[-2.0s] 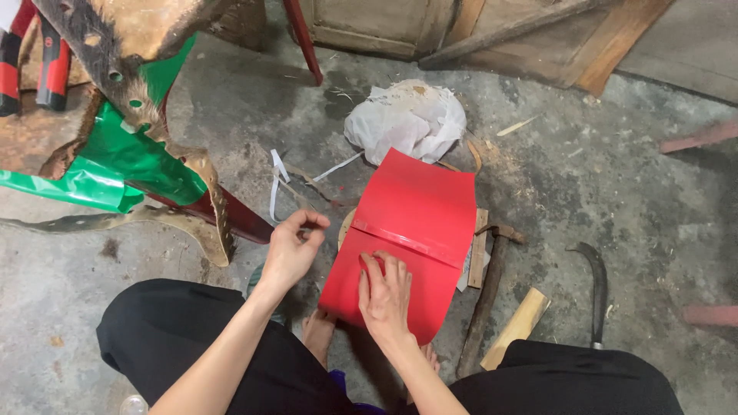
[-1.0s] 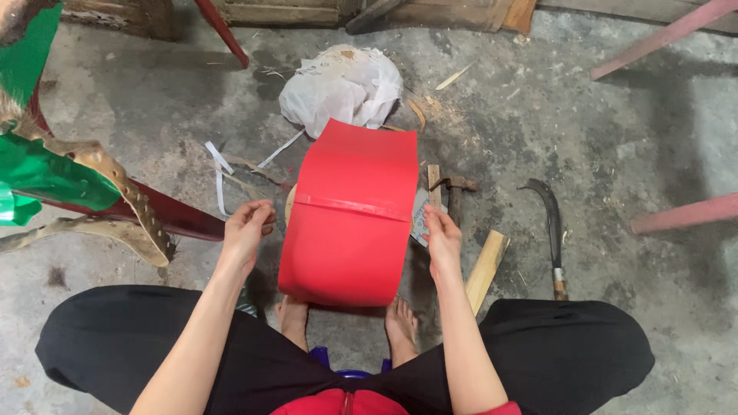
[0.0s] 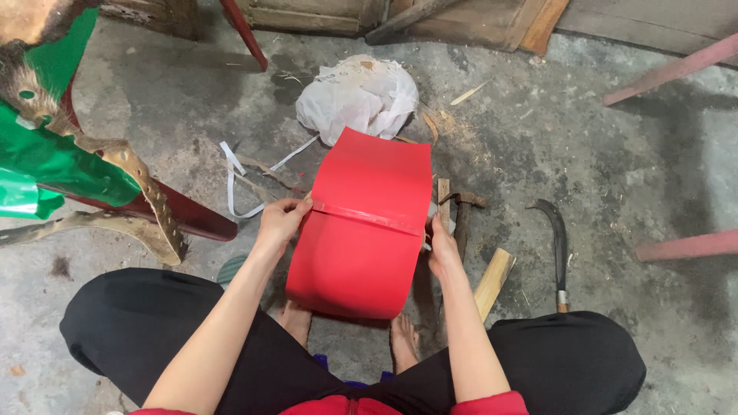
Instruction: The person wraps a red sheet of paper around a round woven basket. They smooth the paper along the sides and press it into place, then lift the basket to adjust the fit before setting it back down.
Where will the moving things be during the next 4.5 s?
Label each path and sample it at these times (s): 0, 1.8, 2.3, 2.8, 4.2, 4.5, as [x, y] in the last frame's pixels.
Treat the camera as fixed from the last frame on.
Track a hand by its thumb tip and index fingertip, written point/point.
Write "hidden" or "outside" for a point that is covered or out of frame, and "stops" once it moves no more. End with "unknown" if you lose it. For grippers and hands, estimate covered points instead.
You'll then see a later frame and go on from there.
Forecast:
red paper sheet: [363, 221] hidden hidden [329, 96] [331, 122] [338, 124]
right hand: [440, 215]/[425, 220] [424, 225]/[437, 233] [398, 243]/[418, 242] [403, 261]/[417, 245] [334, 279]/[334, 235] [326, 275]/[332, 236]

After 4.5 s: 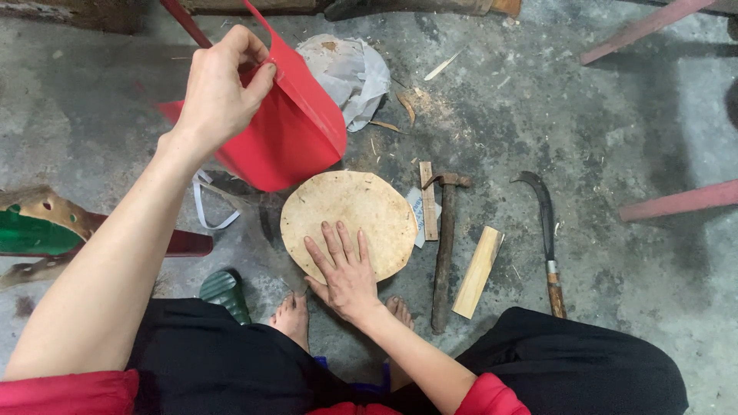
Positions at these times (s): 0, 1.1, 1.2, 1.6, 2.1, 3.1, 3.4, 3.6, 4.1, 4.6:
red paper sheet: [288, 121] [202, 93] [209, 88] [336, 146] [348, 175] [348, 178] [346, 177] [338, 177] [324, 174] [323, 175]
left hand: [268, 66]/[264, 65] [286, 105]/[301, 109] [285, 106]/[299, 110] [303, 139]/[302, 142] [313, 172]/[318, 167] [324, 175]/[323, 173] stops
right hand: [305, 277]/[306, 237] [390, 93]/[332, 34] [374, 97]/[340, 57] [405, 136]/[407, 134] [404, 184]/[400, 183] [405, 189]/[396, 193] [399, 197]/[391, 187] [361, 176]/[353, 161] [330, 172]/[327, 171] [327, 171]/[327, 172]

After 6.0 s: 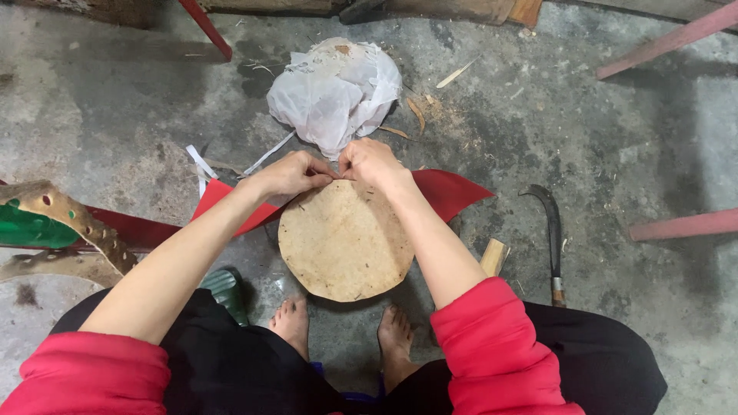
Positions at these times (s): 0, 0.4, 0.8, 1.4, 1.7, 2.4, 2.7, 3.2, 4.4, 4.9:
red paper sheet: [339, 178] [338, 179] [341, 178] [229, 200] [224, 198] [404, 194] [404, 192] [422, 240] [244, 199] [237, 198]
right hand: [345, 176]/[341, 179] [342, 178]/[339, 179] [350, 179]/[344, 179] [376, 179]/[379, 185] [404, 200]/[408, 199] [438, 224]/[436, 216] [447, 234]/[441, 222] [427, 255]/[424, 248] [414, 260]/[415, 225] [409, 262]/[414, 229]

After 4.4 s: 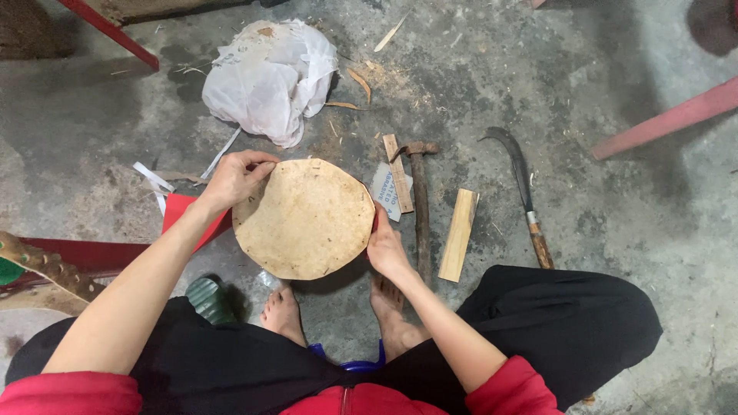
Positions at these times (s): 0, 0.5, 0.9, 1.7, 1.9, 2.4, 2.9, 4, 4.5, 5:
red paper sheet: [184, 213] [179, 214] [180, 215] [189, 211] [195, 220] [194, 235] [190, 243] [187, 227] [227, 216] [215, 231]
round basket with tan top: [303, 219] [303, 218] [305, 219] [309, 218] [311, 217] [316, 219] [323, 203] [328, 191] [327, 184] [325, 186]
left hand: [275, 165]/[280, 161] [277, 166]/[281, 160] [277, 163]/[279, 157] [266, 162]/[269, 172] [252, 181]/[258, 192] [253, 238]/[254, 220] [256, 210]/[256, 211] [271, 179]/[264, 172] [257, 189]/[261, 155] [264, 206]/[260, 157]
right hand: [372, 234]/[368, 199] [368, 237]/[368, 203] [371, 237]/[372, 204] [363, 253]/[372, 221] [364, 253]/[374, 221] [366, 250]/[379, 221] [373, 228]/[383, 210] [376, 213]/[381, 199] [369, 218]/[389, 192] [351, 231]/[384, 198]

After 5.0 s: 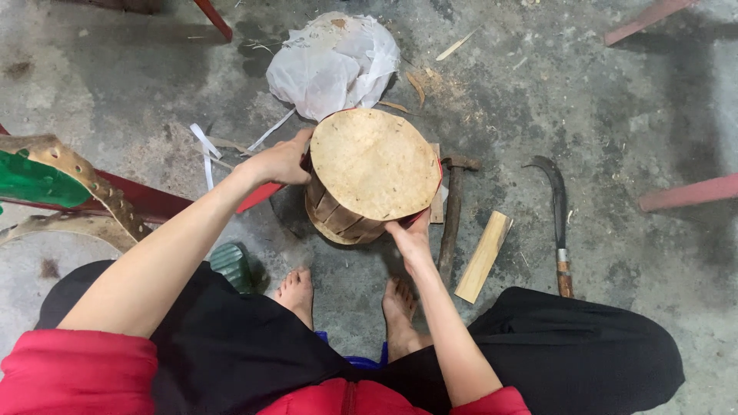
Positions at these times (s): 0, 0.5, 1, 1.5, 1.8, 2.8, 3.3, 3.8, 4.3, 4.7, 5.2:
red paper sheet: [259, 196] [245, 205] [241, 211] [240, 213] [241, 212] [403, 245] [412, 247] [264, 200] [251, 199] [232, 208] [232, 208]
round basket with tan top: [371, 174] [348, 192] [343, 196] [341, 196] [338, 199] [336, 208] [343, 213] [342, 218] stops
left hand: [309, 182]/[314, 136] [291, 189]/[290, 162] [310, 172]/[299, 153] [318, 186]/[300, 146] [312, 171]/[296, 153] [323, 167]/[324, 142] [310, 186]/[311, 162] [251, 215]/[270, 207] [265, 236]/[271, 190] [307, 165]/[317, 157] [311, 167]/[316, 166]
right hand: [385, 223]/[421, 199] [364, 252]/[407, 217] [372, 256]/[413, 215] [394, 261]/[405, 222] [393, 250]/[401, 228] [335, 174]/[333, 146] [344, 174]/[337, 154] [333, 178]/[334, 158] [333, 175]/[329, 154] stops

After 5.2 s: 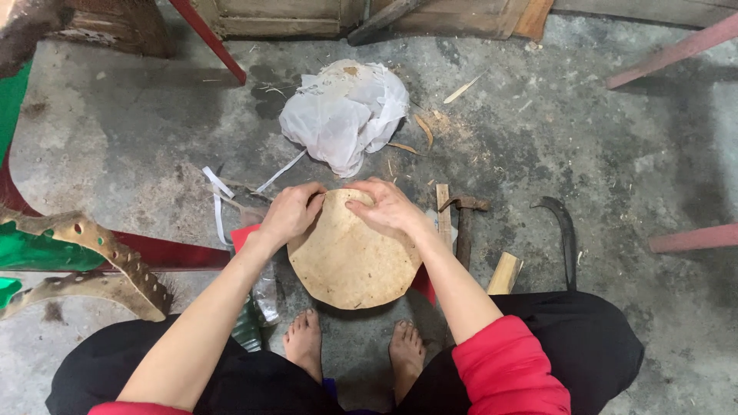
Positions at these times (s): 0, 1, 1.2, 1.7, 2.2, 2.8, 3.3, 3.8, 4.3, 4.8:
red paper sheet: [246, 236] [322, 216] [335, 226] [355, 238] [361, 238] [361, 264] stops
round basket with tan top: [353, 248] [355, 274] [356, 291] [362, 305] [360, 305] [338, 324] stops
left hand: [323, 196]/[327, 194] [295, 288]/[312, 296] [298, 292]/[313, 297] [304, 292]/[314, 291] [332, 274]/[330, 281] [373, 197]/[372, 206] [371, 201]/[367, 199] [375, 206]/[363, 203] [377, 216]/[362, 199] [378, 215]/[366, 201]
right hand: [347, 203]/[342, 187] [351, 240]/[345, 217] [368, 273]/[368, 246] [380, 293]/[386, 270] [375, 298]/[383, 274] [354, 318]/[358, 296] [353, 316]/[360, 294] [354, 320]/[360, 298] [357, 317]/[360, 298] [359, 316]/[362, 297]

